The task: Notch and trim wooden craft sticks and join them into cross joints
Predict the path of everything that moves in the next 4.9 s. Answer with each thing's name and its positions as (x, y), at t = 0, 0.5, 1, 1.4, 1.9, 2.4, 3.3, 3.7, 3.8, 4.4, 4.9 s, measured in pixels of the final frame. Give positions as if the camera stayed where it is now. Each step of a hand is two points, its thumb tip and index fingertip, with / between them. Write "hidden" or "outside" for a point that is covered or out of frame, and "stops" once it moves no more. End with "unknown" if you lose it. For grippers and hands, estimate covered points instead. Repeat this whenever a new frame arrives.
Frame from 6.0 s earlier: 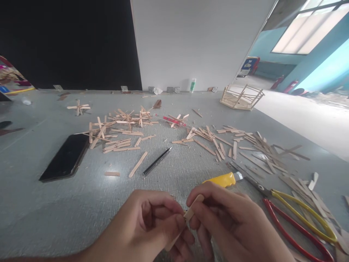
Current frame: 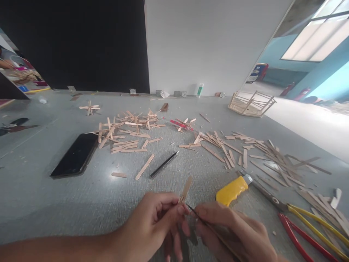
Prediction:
slim yellow craft knife: (219, 237) (220, 236) (215, 242) (211, 244) (212, 247) (216, 246) (237, 236) (216, 229) (212, 226) (205, 221) (200, 210)
left hand: (192, 203)/(188, 230) (192, 204)/(186, 232) (190, 202)/(183, 233) (190, 196)/(191, 225) (187, 196)/(189, 225) (188, 197)/(192, 221) (199, 214)/(192, 214) (194, 206)/(200, 221) (195, 205)/(200, 222) (193, 207)/(199, 221) (193, 209)/(197, 227)
right hand: (204, 224)/(201, 220) (200, 222)/(193, 219) (199, 236)/(186, 216) (195, 235)/(185, 211) (192, 230)/(177, 214) (194, 218)/(179, 214) (206, 203)/(208, 191) (197, 207)/(191, 197) (198, 208)/(192, 193) (196, 206)/(190, 186) (200, 204)/(188, 178)

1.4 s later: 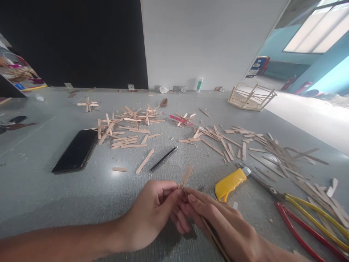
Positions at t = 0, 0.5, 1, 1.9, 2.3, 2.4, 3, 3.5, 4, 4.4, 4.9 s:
notched wooden craft stick: (181, 187) (180, 187) (180, 186) (188, 194) (186, 191) stops
slim yellow craft knife: (210, 231) (210, 235) (215, 233) (235, 223) (214, 217) (210, 214) (204, 210) (199, 200) (198, 196) (205, 203) (195, 204)
left hand: (189, 187)/(190, 215) (187, 188)/(189, 215) (187, 188)/(191, 211) (198, 204)/(192, 205) (193, 197)/(199, 211) (194, 195)/(199, 212) (192, 197)/(198, 210) (192, 199)/(196, 216) (193, 195)/(198, 210) (193, 196)/(199, 209) (193, 196)/(193, 219)
right hand: (195, 224)/(185, 202) (191, 219)/(177, 205) (193, 208)/(179, 204) (205, 193)/(207, 182) (197, 197)/(190, 188) (198, 199)/(191, 184) (195, 197)/(189, 177) (200, 195)/(187, 170) (200, 194)/(189, 167) (199, 196)/(195, 169) (199, 204)/(190, 170)

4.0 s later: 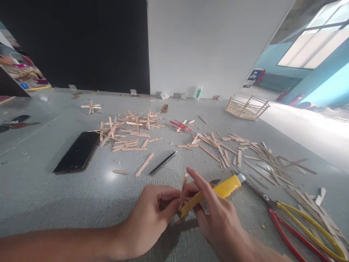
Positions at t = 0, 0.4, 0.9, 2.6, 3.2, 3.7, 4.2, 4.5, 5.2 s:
notched wooden craft stick: (183, 195) (182, 193) (182, 195) hidden hidden (192, 215) (193, 212) (192, 208) (192, 203)
slim yellow craft knife: (195, 199) (201, 206) (192, 208) hidden hidden (229, 234) (239, 229) (240, 228) (242, 227)
left hand: (191, 198)/(195, 213) (191, 199)/(196, 212) (190, 200)/(190, 221) unknown
right hand: (197, 198)/(187, 171) (196, 200)/(193, 173) (196, 208)/(189, 174) unknown

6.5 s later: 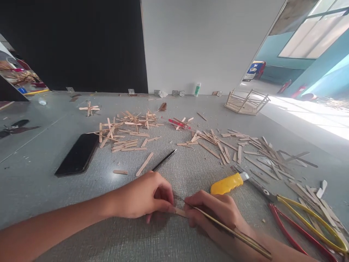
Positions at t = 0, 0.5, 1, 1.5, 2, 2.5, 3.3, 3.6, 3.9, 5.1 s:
notched wooden craft stick: (178, 211) (177, 213) (175, 213) (175, 212) (175, 213) (175, 212) (183, 192) (181, 194) (182, 193) (184, 187)
slim yellow craft knife: (226, 229) (225, 238) (218, 237) (216, 236) (215, 240) (212, 239) (209, 226) (213, 220) (216, 220) (225, 218)
left hand: (180, 211)/(170, 212) (174, 211)/(165, 215) (170, 210)/(163, 216) (171, 207)/(161, 217) (172, 207)/(163, 217) (173, 208)/(165, 217) (184, 192)/(186, 194) (183, 191)/(179, 199) (183, 192)/(174, 198) (194, 211)/(181, 207)
right hand: (189, 208)/(187, 214) (186, 213)/(188, 224) (186, 215)/(190, 227) (189, 216)/(192, 230) (186, 214)/(195, 229) (183, 214)/(194, 229) (190, 190)/(187, 196) (190, 190)/(187, 196) (191, 190)/(187, 196) (193, 193)/(191, 198)

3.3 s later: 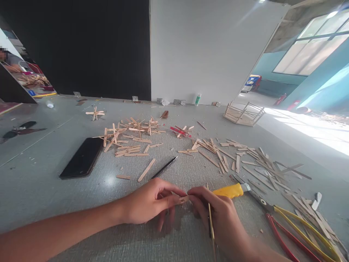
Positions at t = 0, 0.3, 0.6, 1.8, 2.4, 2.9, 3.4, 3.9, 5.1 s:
notched wooden craft stick: (184, 199) (183, 200) (183, 200) (185, 193) (185, 201) (182, 195) (181, 188) (177, 196) (186, 195)
slim yellow craft knife: (211, 226) (214, 221) (216, 220) (225, 218) (221, 226) (222, 225) (230, 218) (230, 206) (203, 217)
left hand: (185, 198)/(187, 201) (184, 197)/(180, 205) (184, 198)/(175, 204) (195, 216)/(182, 213) (194, 218)/(183, 219) (188, 205)/(181, 205) (183, 184)/(187, 200) (183, 197)/(182, 198) (189, 199)/(182, 208)
right hand: (191, 196)/(188, 203) (191, 197)/(188, 203) (191, 197)/(188, 203) (194, 200)/(191, 204) (188, 203)/(185, 207) (184, 204)/(185, 198) (197, 192)/(194, 198) (204, 184)/(196, 180) unknown

